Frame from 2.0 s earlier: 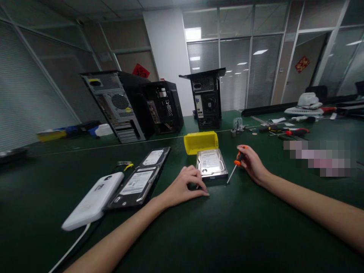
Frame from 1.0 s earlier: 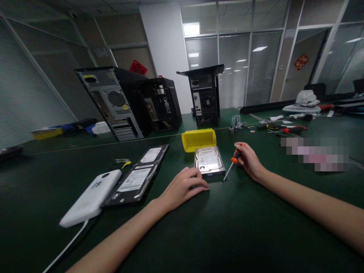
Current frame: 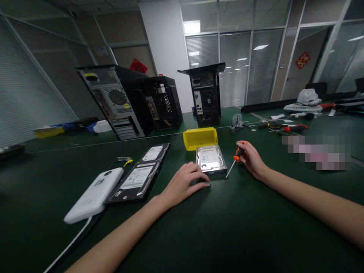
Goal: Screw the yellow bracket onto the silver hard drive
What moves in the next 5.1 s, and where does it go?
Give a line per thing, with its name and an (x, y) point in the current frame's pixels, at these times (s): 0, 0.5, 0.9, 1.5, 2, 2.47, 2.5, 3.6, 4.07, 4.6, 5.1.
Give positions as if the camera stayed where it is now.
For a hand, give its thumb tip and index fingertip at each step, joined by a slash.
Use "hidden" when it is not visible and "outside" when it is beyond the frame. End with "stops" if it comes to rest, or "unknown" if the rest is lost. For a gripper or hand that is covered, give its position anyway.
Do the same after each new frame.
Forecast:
orange and black screwdriver: (236, 158) (236, 158) (236, 158) (236, 157) (236, 157) (236, 157) (236, 157) (246, 133) (240, 140) (238, 143) (238, 145)
small metal screw: (210, 184) (208, 185) (222, 161) (226, 164) (226, 166) (226, 167) (226, 167) (225, 167) (225, 166) hidden hidden
left hand: (207, 186)/(209, 182) (206, 185)/(208, 184) (220, 163)/(221, 162) (223, 167)/(223, 165) (224, 167)/(224, 166) (225, 169)/(226, 168) (225, 170)/(226, 168) (225, 171)/(226, 166) (226, 172)/(227, 166) (200, 148)/(206, 147) (200, 148)/(197, 144)
right hand: (239, 144)/(238, 144) (238, 144)/(238, 144) (238, 143)/(238, 144) (239, 143)/(238, 144) (239, 143)/(238, 144) (239, 143)/(239, 144) (239, 143)/(239, 144) (256, 127)/(261, 122) (248, 132)/(245, 120) (242, 136)/(238, 124) (240, 137)/(237, 126)

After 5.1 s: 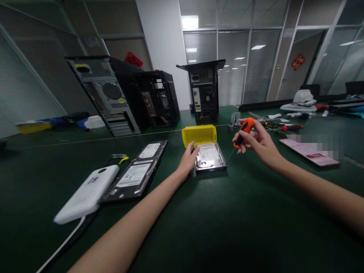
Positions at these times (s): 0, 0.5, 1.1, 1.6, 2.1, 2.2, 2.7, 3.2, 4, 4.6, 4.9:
silver hard drive: (210, 158) (210, 159) (215, 163) stops
left hand: (199, 146)/(195, 141) (200, 144)/(199, 142) (203, 147)/(202, 147) (204, 149)/(203, 147) stops
right hand: (242, 134)/(239, 123) (236, 136)/(237, 133) (236, 141)/(243, 112) (246, 129)/(239, 115) (245, 131)/(246, 118) (244, 133)/(246, 116) (251, 125)/(240, 114) (247, 128)/(244, 112) (248, 129)/(245, 116) (254, 124)/(245, 118) (251, 127)/(248, 122)

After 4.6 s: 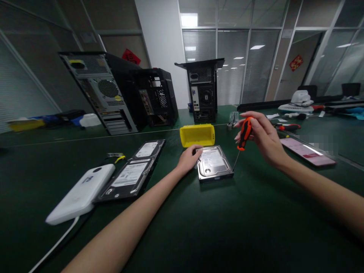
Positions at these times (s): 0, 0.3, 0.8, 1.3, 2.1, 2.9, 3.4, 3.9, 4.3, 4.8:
left hand: (202, 149)/(203, 148) (202, 149)/(203, 148) (202, 150)/(203, 148) (202, 150)/(203, 148) (201, 150)/(203, 148) (186, 143)/(179, 137) unknown
right hand: (252, 123)/(243, 117) (249, 127)/(246, 121) (255, 122)/(244, 116) (253, 124)/(245, 118) (257, 118)/(245, 119) (249, 123)/(248, 122) stops

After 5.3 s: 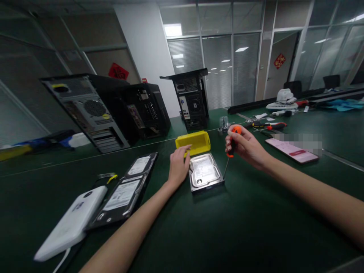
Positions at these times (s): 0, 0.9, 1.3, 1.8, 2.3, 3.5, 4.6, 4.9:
left hand: (187, 154)/(190, 146) (195, 151)/(195, 149) (196, 148)/(195, 147) (195, 149)/(194, 148) (196, 148)/(196, 148) (194, 149)/(194, 148) (194, 146)/(195, 145) (191, 156)/(192, 154)
right hand: (230, 134)/(229, 132) (235, 135)/(234, 134) (237, 132)/(236, 132) stops

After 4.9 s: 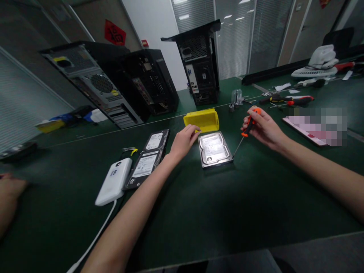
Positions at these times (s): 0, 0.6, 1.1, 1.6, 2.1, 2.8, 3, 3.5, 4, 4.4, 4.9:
orange and black screwdriver: (246, 131) (246, 132) (245, 133) (245, 130) (240, 131) (195, 125) (194, 126) (199, 123) (201, 122) (198, 126) (197, 128)
small metal screw: (200, 131) (199, 150) (199, 151) (200, 150) (199, 151) (198, 151) (198, 151) (198, 155) (195, 148) (200, 151) (200, 151)
left hand: (199, 135)/(200, 133) (197, 155)/(200, 152) (197, 155)/(200, 152) (197, 155)/(201, 152) (196, 156)/(201, 153) (195, 157)/(199, 152) (195, 157)/(199, 152) (195, 157)/(198, 154) (194, 150)/(196, 151) (199, 151)/(200, 151) (198, 152)/(200, 150)
right hand: (251, 114)/(250, 113) (250, 114)/(249, 113) (250, 114)/(249, 113) (249, 113)/(249, 112) (244, 113)/(240, 111) (187, 115)/(188, 113) (188, 115)/(190, 112) (192, 112)/(194, 110) (194, 110)/(197, 108) (191, 115)/(194, 112) (191, 117)/(193, 114)

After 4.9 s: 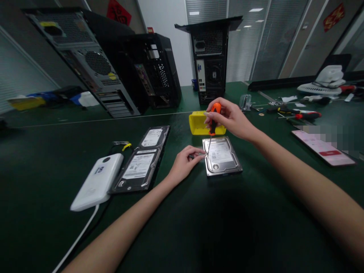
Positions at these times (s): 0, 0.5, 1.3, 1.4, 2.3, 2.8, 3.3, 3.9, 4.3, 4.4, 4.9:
orange and black screwdriver: (212, 129) (211, 130) (215, 130) (216, 130) (223, 125) (222, 117) (217, 125) (215, 129) stops
small metal screw: (206, 155) (205, 154) (204, 156) (205, 156) (207, 149) (209, 147) (210, 150) (209, 154) stops
left hand: (205, 156)/(206, 153) (202, 154)/(204, 153) (201, 158)/(203, 156) (203, 159)/(206, 157) (206, 149)/(205, 149) (210, 148)/(207, 143) (210, 151)/(207, 143) (210, 156)/(208, 146) (207, 155)/(208, 146) stops
right hand: (209, 116)/(209, 113) (208, 117)/(208, 114) (211, 117)/(211, 114) (211, 117)/(212, 114) (219, 103)/(225, 107) (222, 97)/(228, 100) (214, 109)/(215, 109) (211, 113)/(211, 112) (212, 113)/(211, 112) (212, 113)/(211, 112) (210, 115)/(209, 113)

